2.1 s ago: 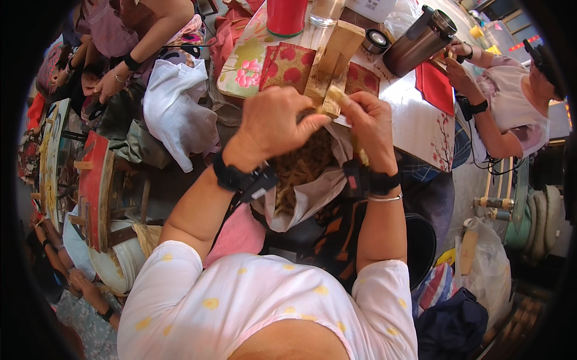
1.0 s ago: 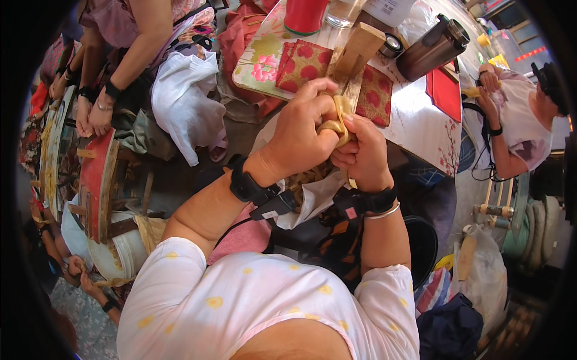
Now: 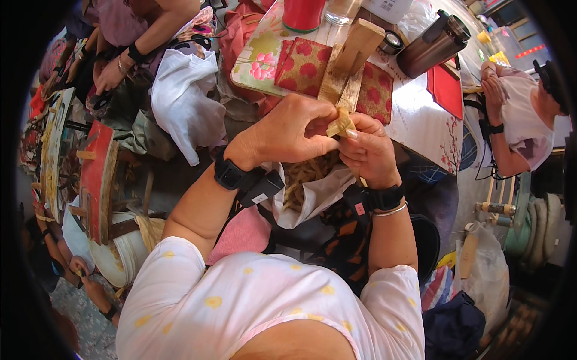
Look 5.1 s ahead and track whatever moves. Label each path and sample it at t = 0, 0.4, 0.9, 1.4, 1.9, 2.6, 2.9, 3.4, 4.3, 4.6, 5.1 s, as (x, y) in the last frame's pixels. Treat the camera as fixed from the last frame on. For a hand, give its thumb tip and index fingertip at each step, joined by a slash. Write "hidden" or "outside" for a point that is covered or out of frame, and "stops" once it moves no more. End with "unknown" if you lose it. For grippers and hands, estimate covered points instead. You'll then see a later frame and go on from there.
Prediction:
pale yellow tofu skin strip: (343, 123) (348, 122) (341, 134) (345, 91) (314, 106) (340, 130) (348, 112) (336, 126) (348, 123) (334, 139) (349, 80)
left hand: (335, 134)/(326, 125) (321, 112)/(298, 136) (323, 140)/(319, 131) (330, 94)/(327, 85) (283, 57)/(306, 74) (343, 123)/(354, 95) (337, 119)/(348, 112) (320, 120)/(325, 121) (325, 114)/(306, 138) (327, 136)/(321, 124) (332, 79)/(331, 73)
right hand: (353, 131)/(339, 126) (376, 131)/(368, 134) (354, 133)/(354, 136) (361, 88)/(360, 93) (321, 119)/(315, 131) (350, 135)/(337, 126) (347, 115)/(341, 128) (339, 134)/(336, 129) (373, 131)/(363, 131) (354, 139)/(351, 140) (370, 91)/(370, 91)

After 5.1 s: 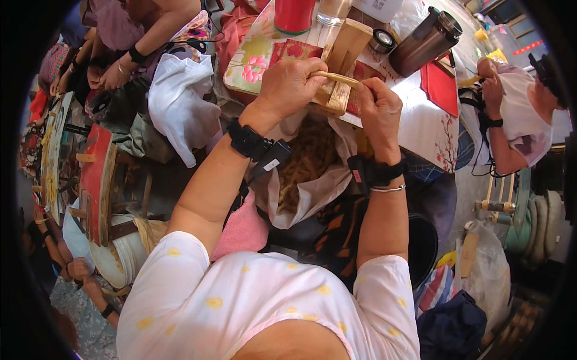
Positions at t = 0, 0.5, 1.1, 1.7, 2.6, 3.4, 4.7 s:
pale yellow tofu skin strip: (339, 78) (336, 77) (342, 85) (285, 106) (323, 123) (328, 115) (326, 95)
left hand: (322, 78)/(321, 72) (319, 75)/(317, 69) (320, 103)/(311, 97) (214, 45)/(246, 56) (310, 114)/(314, 114) (322, 118)/(316, 125) (329, 112)/(322, 97)
right hand: (361, 89)/(361, 89) (356, 83)/(356, 84) (353, 89)/(351, 93) (304, 119)/(300, 128) (332, 118)/(327, 126) (337, 115)/(328, 115) (340, 94)/(338, 102)

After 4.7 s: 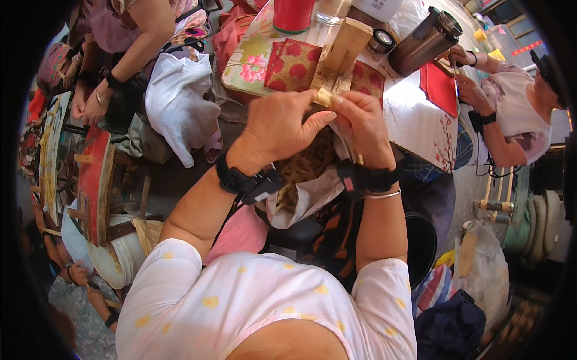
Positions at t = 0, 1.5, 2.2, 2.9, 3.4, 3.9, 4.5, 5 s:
pale yellow tofu skin strip: (325, 96) (322, 129) (328, 119) (330, 121) (331, 78) (330, 106) (346, 127) (312, 118)
left hand: (329, 113)/(322, 98) (309, 121)/(310, 122) (321, 135)/(312, 125) (318, 123)/(316, 116) (320, 78)/(318, 72) (325, 113)/(320, 99) (327, 144)/(324, 128) (312, 91)/(334, 104)
right hand: (340, 95)/(338, 103) (331, 126)/(332, 135) (338, 126)/(325, 123) (344, 123)/(344, 128) (351, 82)/(351, 85) (347, 99)/(343, 111) (362, 117)/(354, 137) (322, 117)/(310, 134)

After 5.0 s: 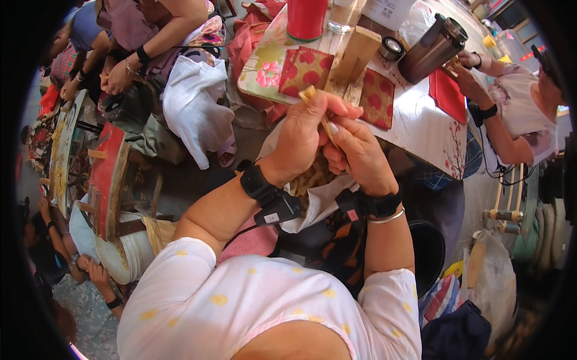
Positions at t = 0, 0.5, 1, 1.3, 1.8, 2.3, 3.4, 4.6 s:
pale yellow tofu skin strip: (325, 121) (327, 130) (338, 140) (338, 133) (343, 128) (341, 125) (342, 86) (339, 120)
left hand: (325, 95)/(345, 109) (331, 129)/(343, 95) (323, 128)/(331, 124) (325, 130)/(328, 128) (323, 118)/(322, 115) (327, 122)/(313, 139) (333, 89)/(331, 83) (340, 123)/(349, 100)
right hand: (334, 121)/(322, 137) (326, 129)/(326, 120) (344, 127)/(338, 135) (339, 138)/(340, 136) (360, 136)/(345, 131) (360, 132)/(356, 134) (356, 90)/(359, 92) (331, 123)/(328, 112)

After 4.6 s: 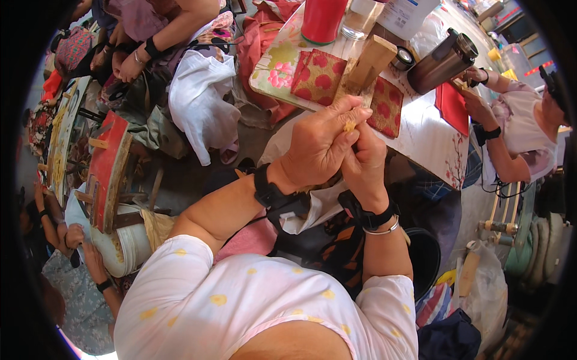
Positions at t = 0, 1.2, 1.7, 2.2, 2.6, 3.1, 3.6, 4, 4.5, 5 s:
pale yellow tofu skin strip: (350, 127) (348, 133) (346, 136) (353, 125) (353, 93) (334, 104) (341, 134) (349, 128) (337, 137) (347, 134)
left hand: (352, 130)/(361, 108) (344, 146)/(334, 137) (337, 128)/(328, 123) (336, 125)/(335, 121) (339, 92)/(342, 86) (337, 103)/(350, 116) (339, 122)/(348, 109) (329, 131)/(337, 125) (326, 126)/(327, 129) (337, 137)/(331, 131)
right hand: (341, 129)/(338, 118) (362, 130)/(351, 133) (369, 140)/(364, 142) (367, 131)/(367, 135) (372, 98)/(372, 102) (344, 113)/(329, 120) (349, 135)/(334, 131) (346, 129)/(335, 139) (339, 143)/(341, 138) (360, 134)/(349, 132)

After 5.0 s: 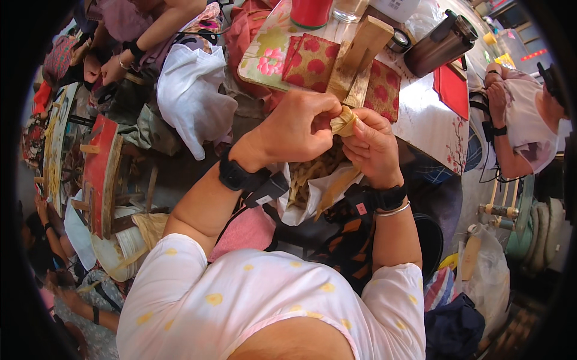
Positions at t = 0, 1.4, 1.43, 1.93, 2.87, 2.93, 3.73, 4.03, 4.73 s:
pale yellow tofu skin strip: (344, 121) (349, 74) (348, 75) (333, 102) (344, 124) (343, 134) (344, 119) (350, 119) (346, 135)
left hand: (334, 125)/(327, 118) (337, 73)/(338, 66) (337, 74)/(337, 67) (342, 96)/(349, 108) (328, 123)/(336, 119) (332, 121)/(340, 118) (336, 123)/(331, 112) (332, 111)/(321, 124) (333, 145)/(318, 141)
right hand: (359, 121)/(346, 119) (370, 81)/(370, 85) (369, 82)/(369, 86) (340, 101)/(331, 114) (356, 115)/(346, 135) (355, 119)/(349, 141) (355, 121)/(345, 117) (368, 124)/(358, 122) (361, 133)/(356, 131)

